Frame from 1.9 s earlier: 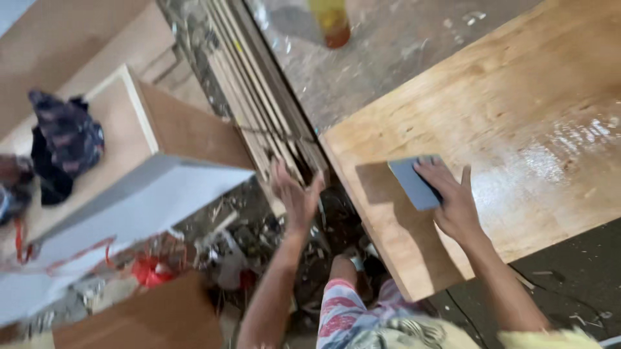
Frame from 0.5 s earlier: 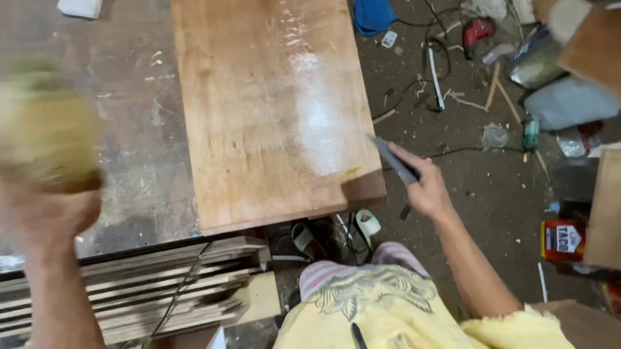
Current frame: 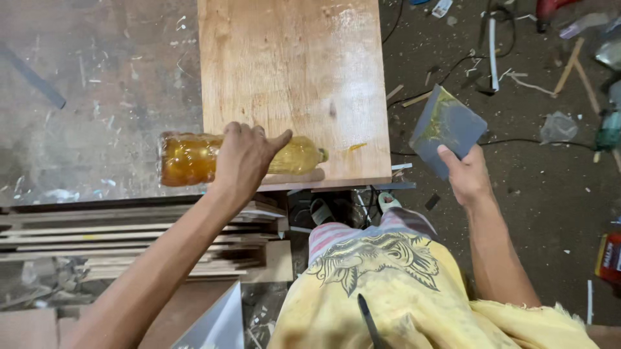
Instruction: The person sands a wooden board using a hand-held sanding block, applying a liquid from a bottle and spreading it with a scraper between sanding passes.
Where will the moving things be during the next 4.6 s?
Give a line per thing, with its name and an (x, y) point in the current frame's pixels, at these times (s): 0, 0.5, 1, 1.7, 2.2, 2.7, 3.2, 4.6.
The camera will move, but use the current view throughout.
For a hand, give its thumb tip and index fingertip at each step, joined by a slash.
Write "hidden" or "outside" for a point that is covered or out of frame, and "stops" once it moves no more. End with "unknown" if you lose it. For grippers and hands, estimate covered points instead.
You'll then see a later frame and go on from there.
gray flat scraper: (448, 131) (441, 139) (435, 142) (415, 143) (413, 147) (415, 150) (339, 150) (334, 193)
plastic bottle of yellow glue: (241, 157) (244, 167) (244, 171) (253, 179) (248, 181) (251, 182) (262, 178) (114, 172)
left hand: (251, 155)/(287, 136) (254, 161)/(289, 142) (245, 175)/(280, 139) (264, 197)/(276, 144) (258, 201)/(276, 149) (258, 201)/(277, 151) (268, 204)/(262, 149) (156, 165)/(111, 184)
right hand: (441, 150)/(451, 140) (443, 159)/(446, 147) (434, 161)/(434, 148) (421, 161)/(421, 160) (419, 162)/(422, 164) (419, 164)/(417, 160) (364, 163)/(340, 146) (364, 193)/(343, 181)

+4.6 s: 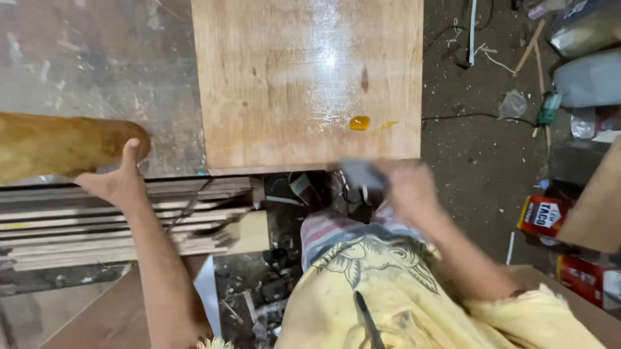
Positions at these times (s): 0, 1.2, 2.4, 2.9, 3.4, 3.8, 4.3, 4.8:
gray flat scraper: (361, 175) (390, 137) (249, 113) (196, 154) (211, 146) (223, 150) (260, 175) (261, 142)
left hand: (126, 136)/(61, 162) (279, 250)/(220, 288) unknown
right hand: (397, 177)/(371, 162) (409, 131)/(389, 134) (280, 137)/(273, 121) (231, 174)/(209, 148) (243, 163)/(225, 139) (244, 142)/(232, 143) (286, 165)/(262, 163) (286, 132)/(266, 134)

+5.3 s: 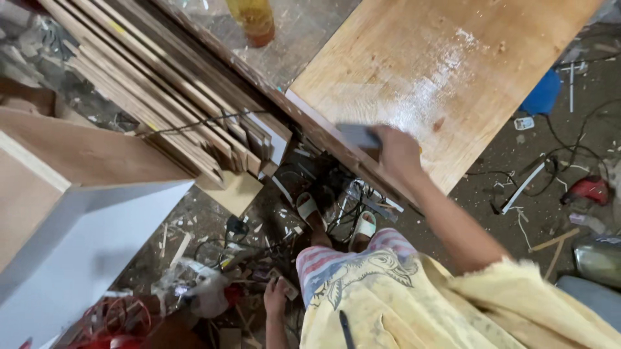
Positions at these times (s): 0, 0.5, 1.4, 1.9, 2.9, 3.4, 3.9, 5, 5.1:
gray flat scraper: (359, 136) (364, 163) (396, 207) (387, 176) (465, 202) (475, 208) (429, 209) (470, 156) (476, 161)
left hand: (280, 278)/(275, 278) (293, 301)/(288, 303) (399, 269)/(382, 251) (328, 313)/(321, 309) (344, 344)/(338, 343) (373, 330)/(371, 329) (460, 305)/(461, 297) (477, 298)/(475, 293) (473, 300)/(477, 297)
right hand: (374, 151)/(366, 141) (375, 170)/(369, 163) (418, 206)/(401, 202) (416, 174)/(392, 170) (493, 201)/(464, 192) (506, 189)/(463, 204) (412, 196)/(414, 206) (495, 136)/(463, 155) (503, 153)/(468, 156)

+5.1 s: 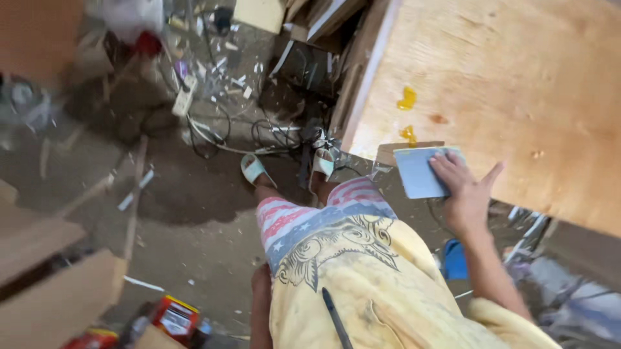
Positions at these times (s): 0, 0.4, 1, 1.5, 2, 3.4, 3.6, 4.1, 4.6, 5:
gray flat scraper: (427, 172) (409, 219) (417, 95) (386, 152) (371, 179) (414, 155) (404, 176) (533, 156) (556, 110) outside
left hand: (269, 264)/(274, 267) (228, 206)/(220, 203) (243, 229)/(234, 227) (230, 214)/(221, 211) (226, 220)/(218, 218) (238, 220)/(229, 215) (235, 218)/(226, 213) (260, 75)/(227, 50) outside outside
right hand: (446, 192)/(430, 160) (440, 236)/(417, 211) (436, 122)/(411, 91) (408, 179)/(380, 148) (396, 199)/(367, 178) (437, 170)/(417, 151) (427, 189)/(407, 169) (507, 176)/(523, 160) (534, 128)/(546, 115) (605, 136)/(608, 130)

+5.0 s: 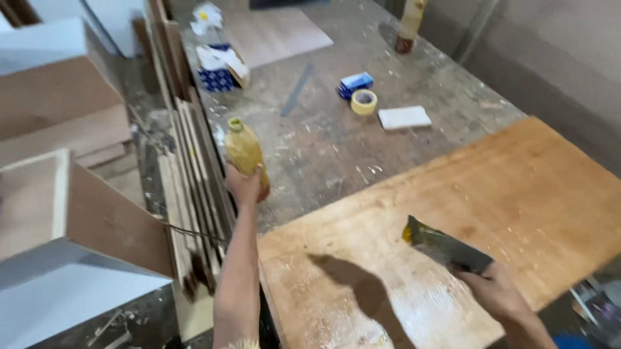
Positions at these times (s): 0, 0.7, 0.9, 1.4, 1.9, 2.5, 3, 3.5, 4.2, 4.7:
gray flat scraper: (446, 246) (373, 332) outside outside outside outside outside outside outside outside
plastic bottle of yellow glue: (247, 158) outside outside outside outside outside outside outside outside outside
left hand: (260, 165)/(235, 156) outside outside outside outside outside outside outside outside outside
right hand: (452, 269)/(450, 261) outside/(367, 335) outside outside outside outside outside outside outside outside

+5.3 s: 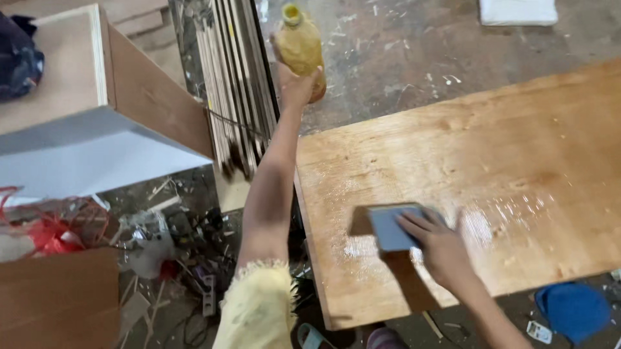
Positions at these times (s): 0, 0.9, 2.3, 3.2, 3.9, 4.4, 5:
gray flat scraper: (398, 227) (328, 181) (392, 245) outside (455, 259) (519, 301) (487, 257)
plastic bottle of yellow glue: (300, 51) (306, 104) hidden hidden hidden hidden hidden
left hand: (322, 66)/(276, 41) (259, 123)/(231, 109) outside outside outside outside/(306, 345) outside
right hand: (422, 241)/(395, 215) (345, 195)/(321, 178) (426, 264)/(393, 241) outside/(470, 345) (470, 272)/(455, 250) (544, 324)/(522, 294) (511, 277)/(487, 248)

